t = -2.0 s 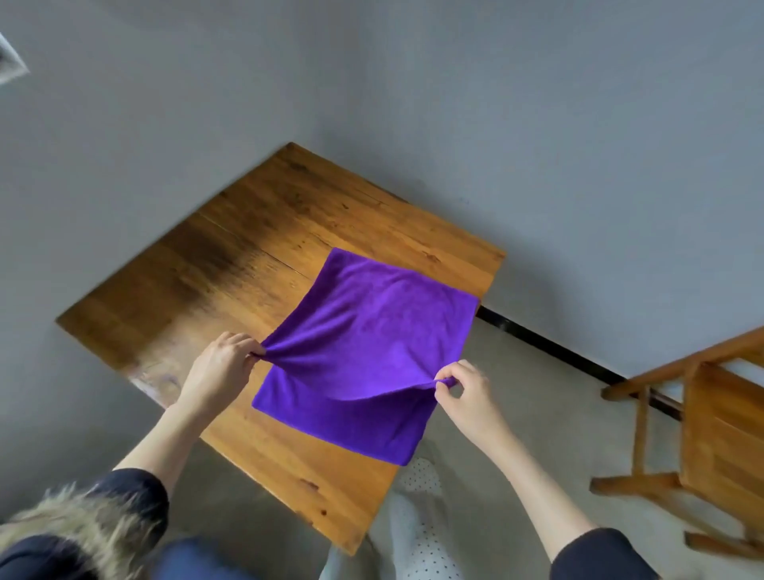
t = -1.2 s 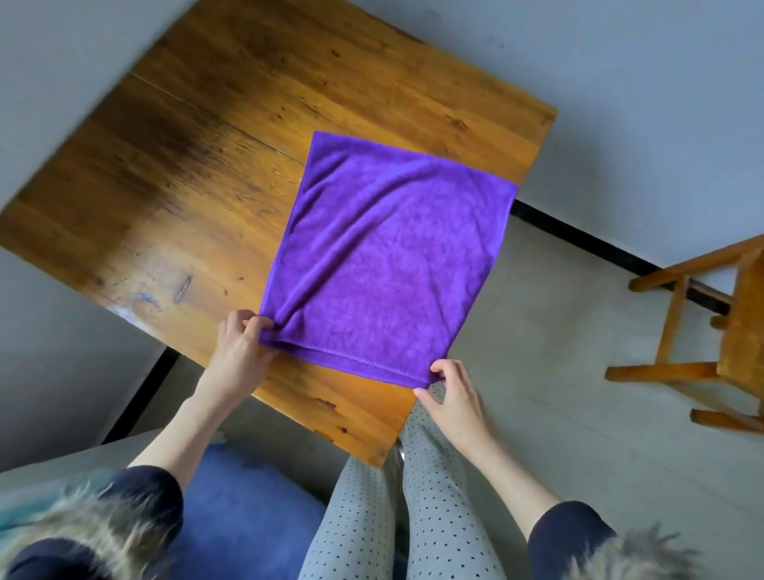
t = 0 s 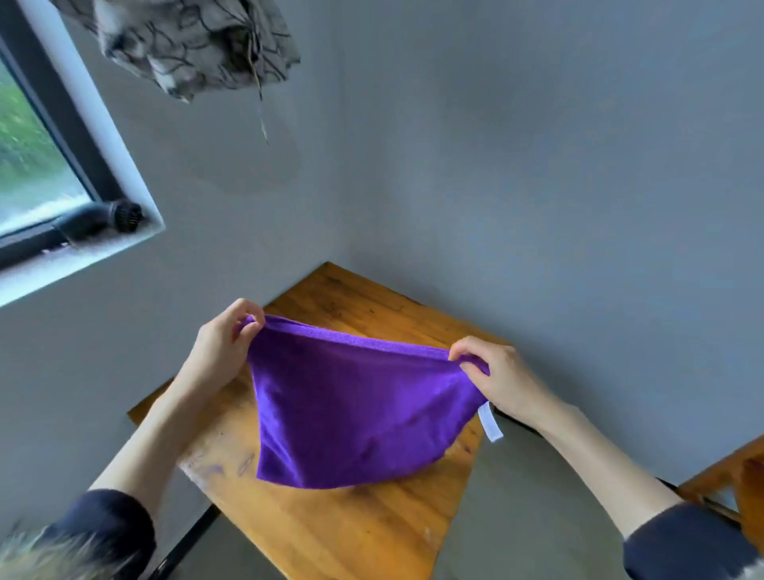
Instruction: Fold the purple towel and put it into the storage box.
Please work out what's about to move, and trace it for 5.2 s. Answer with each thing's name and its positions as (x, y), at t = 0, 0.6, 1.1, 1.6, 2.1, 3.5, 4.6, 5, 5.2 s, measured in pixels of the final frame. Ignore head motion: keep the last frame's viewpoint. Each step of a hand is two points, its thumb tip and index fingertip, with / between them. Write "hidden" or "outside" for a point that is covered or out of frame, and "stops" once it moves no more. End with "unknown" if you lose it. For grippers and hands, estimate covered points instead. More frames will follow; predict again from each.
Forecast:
purple towel: (358, 403) (330, 406) (299, 411) (302, 393) (309, 395) (312, 399) (330, 305) (348, 447) (358, 487)
left hand: (256, 324)/(264, 322) (199, 327)/(204, 341) (178, 296)/(190, 308) (154, 306)/(169, 311) (136, 326)/(159, 323) (141, 331)/(163, 327) (200, 300)/(216, 294) (239, 485)/(252, 485) (253, 536)/(264, 540)
right hand: (464, 363)/(447, 361) (438, 354)/(418, 358) (425, 350)/(426, 355) (441, 327)/(431, 331) (451, 297)/(439, 291) (447, 294)/(439, 278) (437, 259)/(430, 260) (458, 426)/(451, 426) (473, 467)/(466, 471)

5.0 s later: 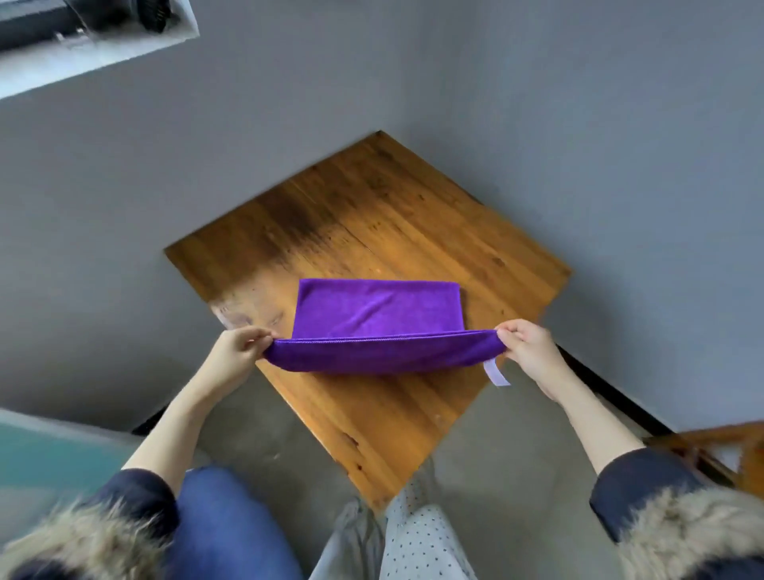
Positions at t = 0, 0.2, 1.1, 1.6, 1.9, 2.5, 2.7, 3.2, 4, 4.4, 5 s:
purple towel: (380, 329) (382, 366) (384, 345) (381, 350) (388, 339) (381, 347) (381, 347) (381, 347) (381, 347) (368, 348) (384, 336)
left hand: (267, 339)/(280, 341) (277, 384)/(287, 390) (293, 303)/(303, 303) (299, 301)/(302, 303) (321, 312)/(316, 297) (355, 331)/(351, 310) (355, 345)/(351, 322) (343, 357)/(340, 336) (296, 382)/(285, 403) (279, 380)/(277, 389) (336, 315)/(331, 319)
right hand: (500, 335)/(492, 333) (503, 376)/(494, 378) (468, 299)/(462, 301) (461, 301)/(455, 306) (450, 300)/(454, 294) (415, 337)/(422, 313) (415, 357)/(424, 330) (409, 359)/(418, 330) (354, 403)/(354, 370) (335, 405)/(336, 371) (419, 359)/(412, 350)

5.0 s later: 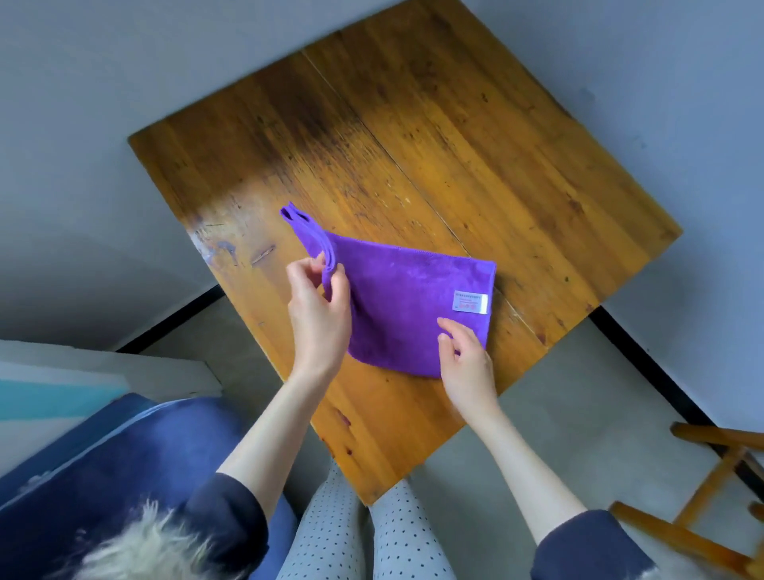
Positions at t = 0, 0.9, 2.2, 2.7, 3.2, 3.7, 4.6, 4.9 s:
purple towel: (400, 301) (432, 309) (435, 308) (434, 311) (429, 339) (333, 399) outside outside
left hand: (334, 266)/(326, 272) (443, 375)/(456, 368) (421, 354)/(420, 320) (389, 299)/(375, 284) (387, 342)/(378, 333) (279, 434)/(270, 415) outside outside
right hand: (444, 335)/(436, 319) (484, 292)/(484, 293) (450, 341)/(449, 309) (483, 300)/(487, 310) (464, 320)/(466, 325) (376, 365)/(367, 350) outside outside

